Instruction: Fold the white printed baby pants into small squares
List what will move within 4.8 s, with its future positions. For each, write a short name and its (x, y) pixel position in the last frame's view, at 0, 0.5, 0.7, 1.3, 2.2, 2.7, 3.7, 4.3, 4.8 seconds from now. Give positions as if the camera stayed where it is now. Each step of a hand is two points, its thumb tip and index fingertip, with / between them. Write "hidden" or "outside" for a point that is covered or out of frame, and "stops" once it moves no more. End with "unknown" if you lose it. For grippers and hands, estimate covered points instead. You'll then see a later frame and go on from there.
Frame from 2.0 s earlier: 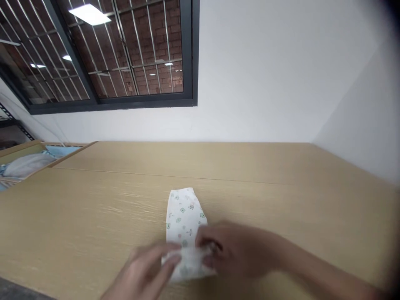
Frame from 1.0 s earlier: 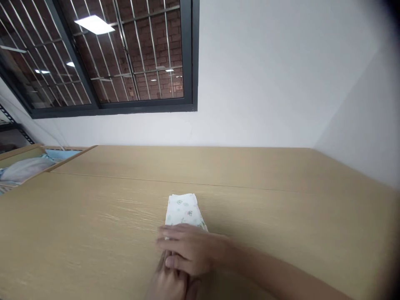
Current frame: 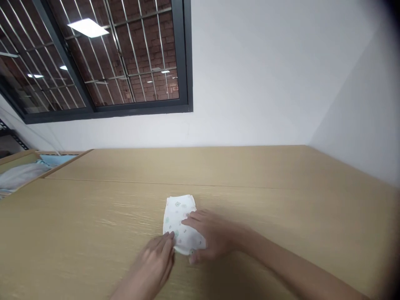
white printed baby pants: (181, 225) (179, 212) (181, 207) (177, 202) (183, 202) (182, 202) (179, 202) (182, 204) (183, 204)
left hand: (170, 248)/(177, 240) (171, 222)/(171, 212) (171, 207)/(169, 198) (189, 227)/(189, 201) (171, 209)/(175, 199) (174, 213)/(173, 199) (195, 241)/(192, 213) (172, 208)/(169, 214) (176, 210)/(173, 216)

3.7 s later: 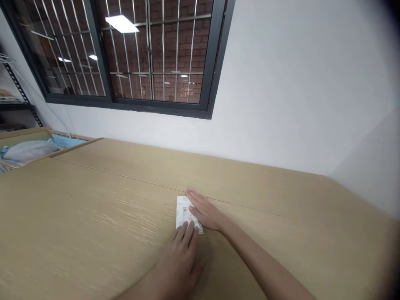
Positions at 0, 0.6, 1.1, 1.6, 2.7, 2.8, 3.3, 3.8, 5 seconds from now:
white printed baby pants: (186, 213) (189, 216) (190, 216) (190, 219) hidden hidden hidden (192, 282) (188, 230)
left hand: (199, 263)/(199, 229) (178, 218)/(174, 225) (181, 221)/(177, 227) (180, 224)/(177, 228) unknown
right hand: (190, 207)/(186, 192) (196, 202)/(191, 196) (195, 205)/(192, 201) (196, 209)/(194, 206) unknown

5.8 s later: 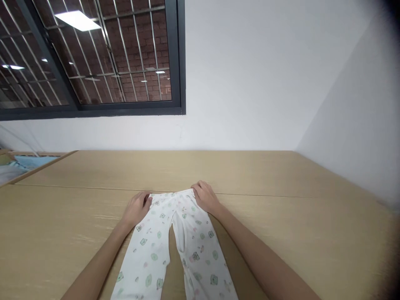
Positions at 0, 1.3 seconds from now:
left hand: (150, 197)/(152, 196) (155, 206)/(154, 197)

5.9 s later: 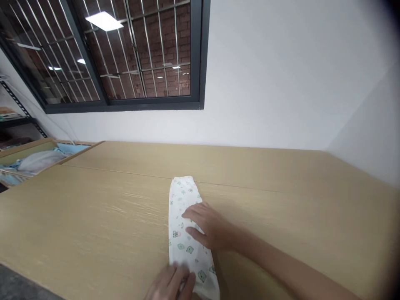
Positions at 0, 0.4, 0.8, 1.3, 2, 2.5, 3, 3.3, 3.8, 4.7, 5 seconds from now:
white printed baby pants: (186, 233) (187, 230) (187, 216) (185, 207) (184, 210) (185, 207) (185, 196) (184, 192) (186, 188) stops
right hand: (189, 231)/(181, 223) (209, 282)/(193, 277) (194, 205)/(191, 202) (189, 181)/(189, 180) (178, 205)/(171, 192) (186, 197)/(181, 191) (199, 203)/(196, 205) (193, 185)/(193, 188) (187, 185)/(184, 177) (191, 201)/(186, 182) (193, 190)/(187, 182)

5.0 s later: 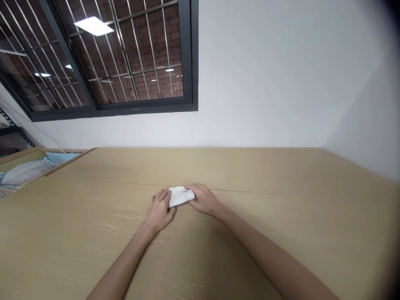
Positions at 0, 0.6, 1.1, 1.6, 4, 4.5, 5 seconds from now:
white printed baby pants: (179, 197) (188, 212) (185, 208) (185, 211) hidden outside outside
left hand: (173, 205)/(174, 193) (184, 218)/(181, 203) (202, 252)/(203, 233) (203, 254)/(202, 222) unknown
right hand: (190, 198)/(184, 190) (193, 182)/(196, 175) (179, 222)/(171, 217) (188, 201)/(181, 192) unknown

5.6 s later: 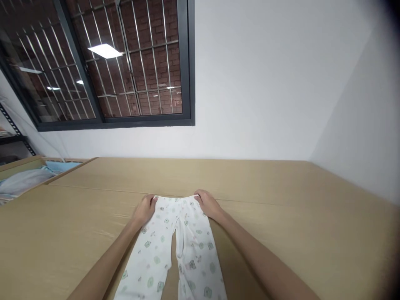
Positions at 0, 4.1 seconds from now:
white printed baby pants: (177, 235) (177, 248)
right hand: (197, 195)/(194, 198) (169, 221)/(162, 207)

